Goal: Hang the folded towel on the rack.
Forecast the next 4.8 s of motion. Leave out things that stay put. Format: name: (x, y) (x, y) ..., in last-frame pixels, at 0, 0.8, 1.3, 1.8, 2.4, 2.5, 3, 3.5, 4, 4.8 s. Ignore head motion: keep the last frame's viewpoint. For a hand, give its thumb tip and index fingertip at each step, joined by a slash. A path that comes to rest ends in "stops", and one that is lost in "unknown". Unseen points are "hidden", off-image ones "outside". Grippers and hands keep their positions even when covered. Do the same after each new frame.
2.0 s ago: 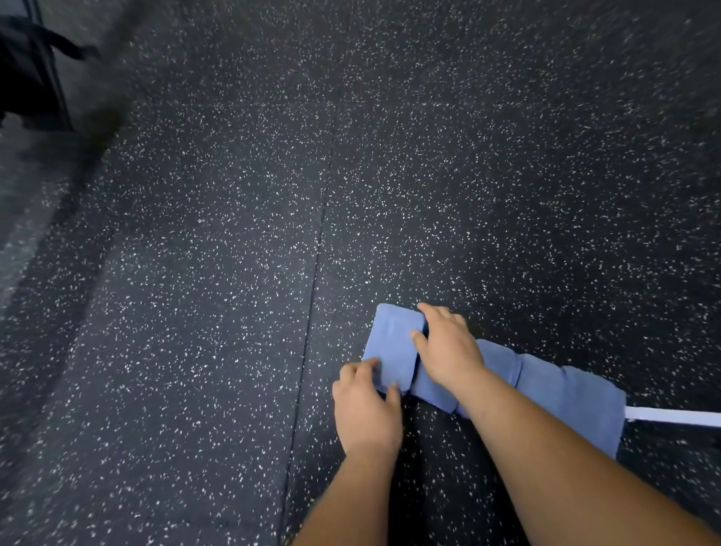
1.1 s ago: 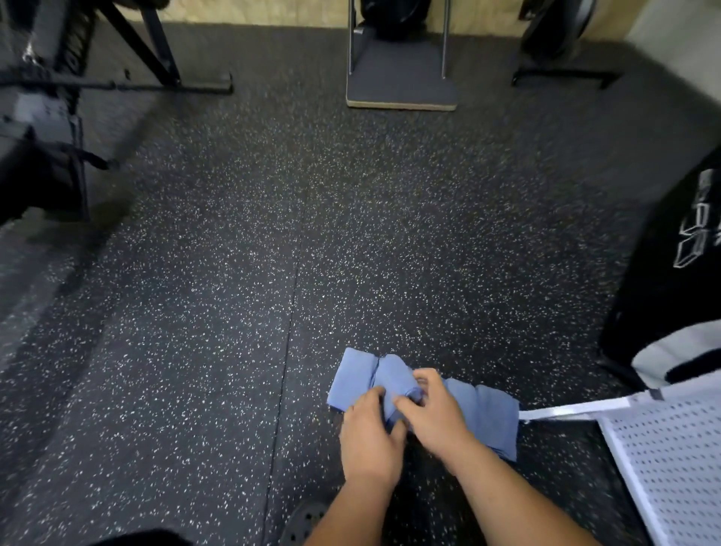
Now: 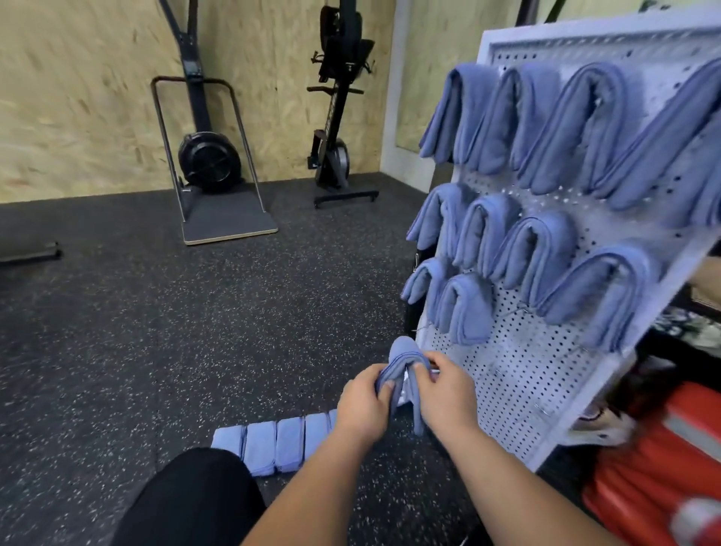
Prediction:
folded blue towel: (406, 371) (488, 322) (504, 325) (504, 325) (503, 335) stops
folded blue towel: (333, 418) (333, 418) (333, 418) (333, 418) (333, 418) (333, 418) (333, 418) (333, 418) (345, 426) (353, 407)
left hand: (389, 379)/(396, 372) (465, 323)/(464, 336) (490, 338)/(475, 347) (462, 377)/(460, 378) (355, 422)/(355, 420) (341, 427)/(338, 423) (329, 424)/(326, 421) (334, 422)/(327, 415) (342, 436)/(334, 426) (353, 423)/(345, 409)
right hand: (418, 361)/(417, 358) (508, 324)/(516, 317) (509, 329)/(519, 320) (499, 334)/(515, 331) (411, 383)/(425, 375) (399, 391)/(411, 383) (362, 407)/(372, 398) (349, 416)/(355, 406) (348, 420)/(347, 401) (353, 407)/(353, 389)

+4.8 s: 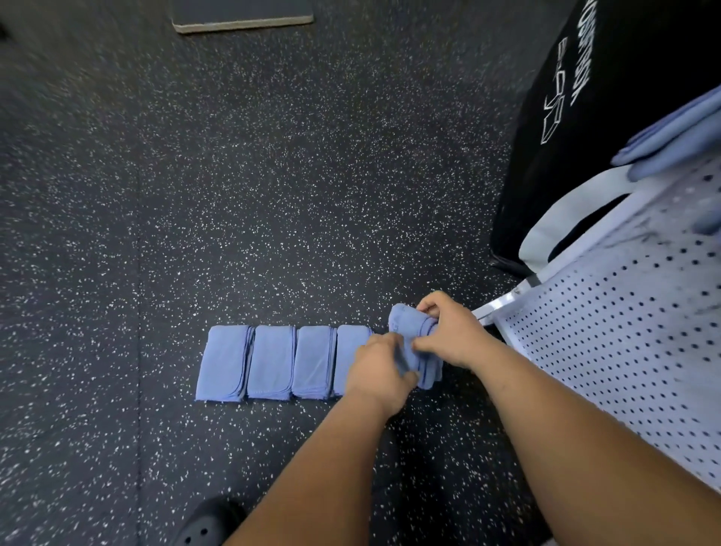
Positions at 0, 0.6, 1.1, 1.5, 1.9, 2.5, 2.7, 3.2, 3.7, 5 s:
folded blue towel: (415, 341) (536, 439) outside hidden outside outside outside outside stops
left hand: (412, 370)/(400, 339) (573, 525)/(544, 459) outside unknown
right hand: (415, 346)/(419, 313) (565, 503)/(579, 428) unknown

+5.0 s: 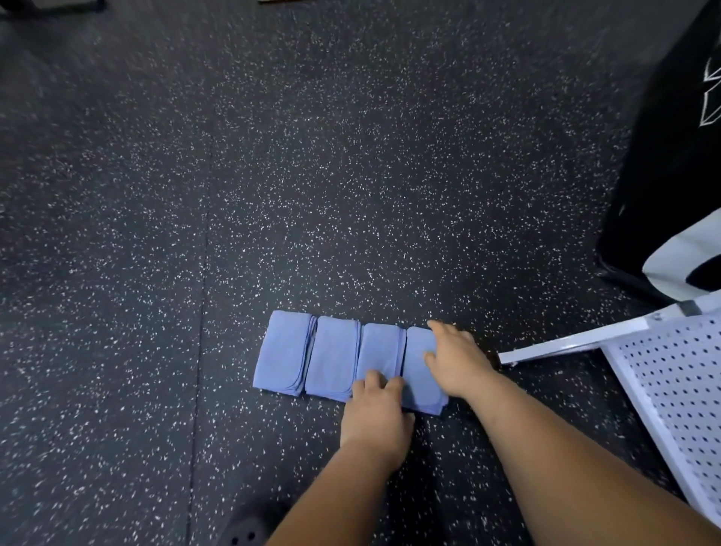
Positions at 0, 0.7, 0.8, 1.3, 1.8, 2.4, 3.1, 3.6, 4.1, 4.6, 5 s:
folded blue towel: (422, 369) (434, 373) (448, 358) (592, 436) outside outside outside outside outside stops
left hand: (409, 410)/(402, 387) (436, 420)/(422, 402) (455, 411)/(439, 390) (607, 481)/(557, 408) (714, 497)/outside outside outside (585, 382)/(581, 365) (404, 406)/(394, 376) (362, 400)/(349, 369) (375, 411)/(364, 385)
right hand: (427, 349)/(434, 318) (436, 364)/(454, 344) (445, 353)/(470, 334) (612, 468)/(631, 411) outside outside outside outside (487, 324)/(512, 313) (391, 340)/(412, 315) (386, 347)/(392, 321)

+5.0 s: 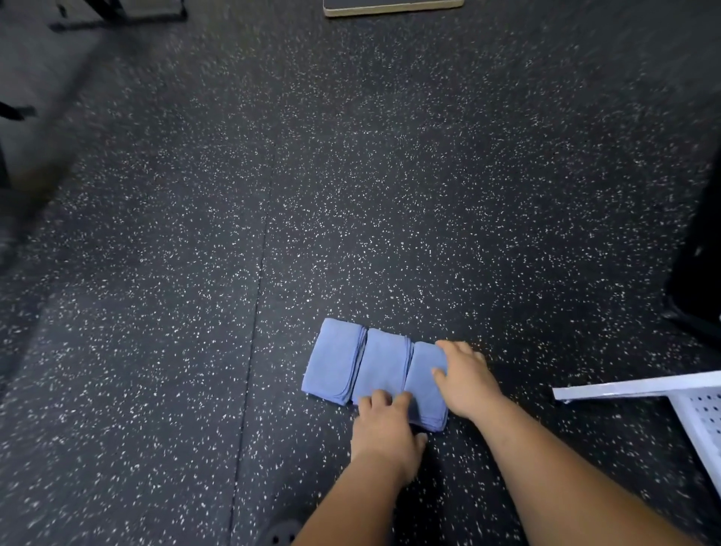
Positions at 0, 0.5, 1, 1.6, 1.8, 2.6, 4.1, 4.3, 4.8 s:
folded blue towel: (427, 385) (434, 398) (483, 396) (681, 475) outside outside outside outside outside
left hand: (423, 432)/(412, 404) (428, 438)/(417, 406) (497, 456)/(479, 419) outside outside outside (652, 520)/(636, 493) (544, 488)/(535, 455) (385, 412)/(378, 378)
right hand: (435, 367)/(441, 341) (444, 385)/(458, 368) (481, 431)/(496, 375) outside outside outside outside outside (486, 358)/(519, 328)

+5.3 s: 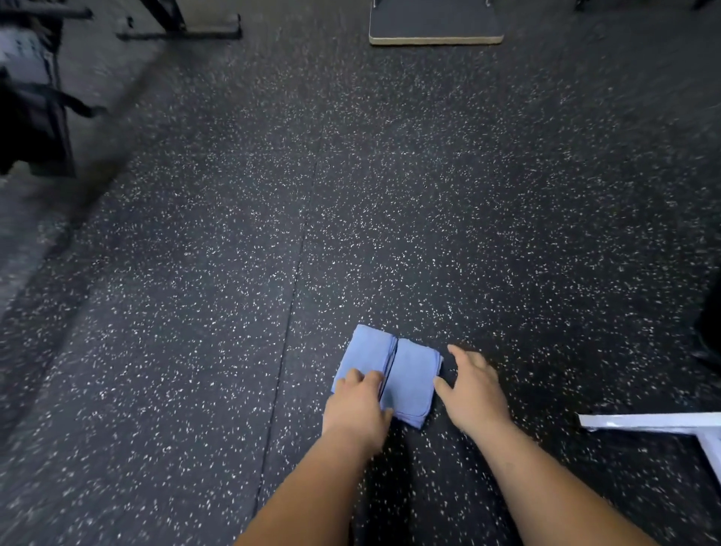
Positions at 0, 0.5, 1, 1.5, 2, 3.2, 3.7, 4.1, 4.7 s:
folded blue towel: (411, 381) (412, 385) (420, 395) (484, 426) outside outside outside outside outside
left hand: (386, 405)/(380, 380) (395, 424)/(394, 392) (399, 437)/(395, 402) (491, 482)/(472, 430) outside outside outside outside (471, 516)/(459, 475)
right hand: (436, 374)/(453, 342) (424, 375)/(435, 348) (431, 393)/(446, 378) (481, 451)/(499, 408) outside outside outside outside (613, 507)/(686, 486)

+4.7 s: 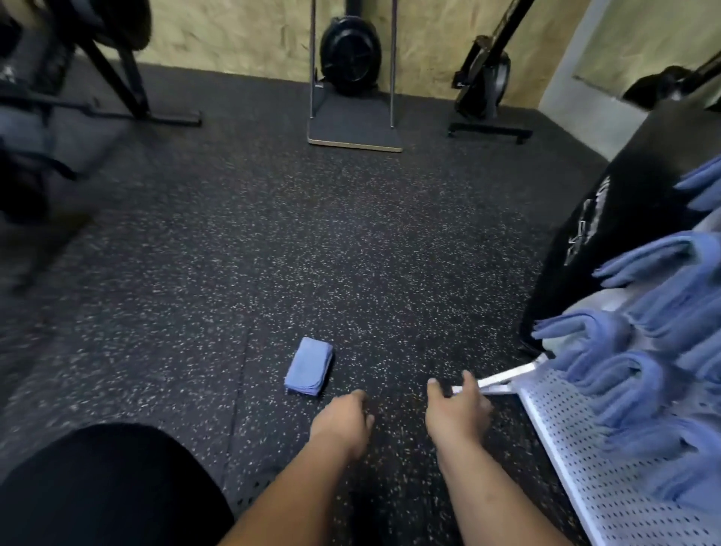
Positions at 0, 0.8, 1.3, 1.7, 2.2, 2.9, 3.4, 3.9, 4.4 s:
folded blue towel: (309, 365) (309, 363) (307, 373) (334, 359) (409, 361) (553, 448) outside outside outside
left hand: (371, 412)/(366, 398) (307, 383)/(300, 369) (305, 390)/(297, 373) (336, 382)/(325, 361) (409, 366)/(400, 358) (535, 438)/(537, 434) (707, 505)/(705, 496) (716, 509)/(717, 502) (674, 538)/(671, 539)
right hand: (431, 380)/(464, 371) (318, 355)/(332, 334) (313, 361)/(319, 358) (326, 355)/(339, 340) (410, 353)/(415, 344) (582, 462)/(587, 449) outside outside outside

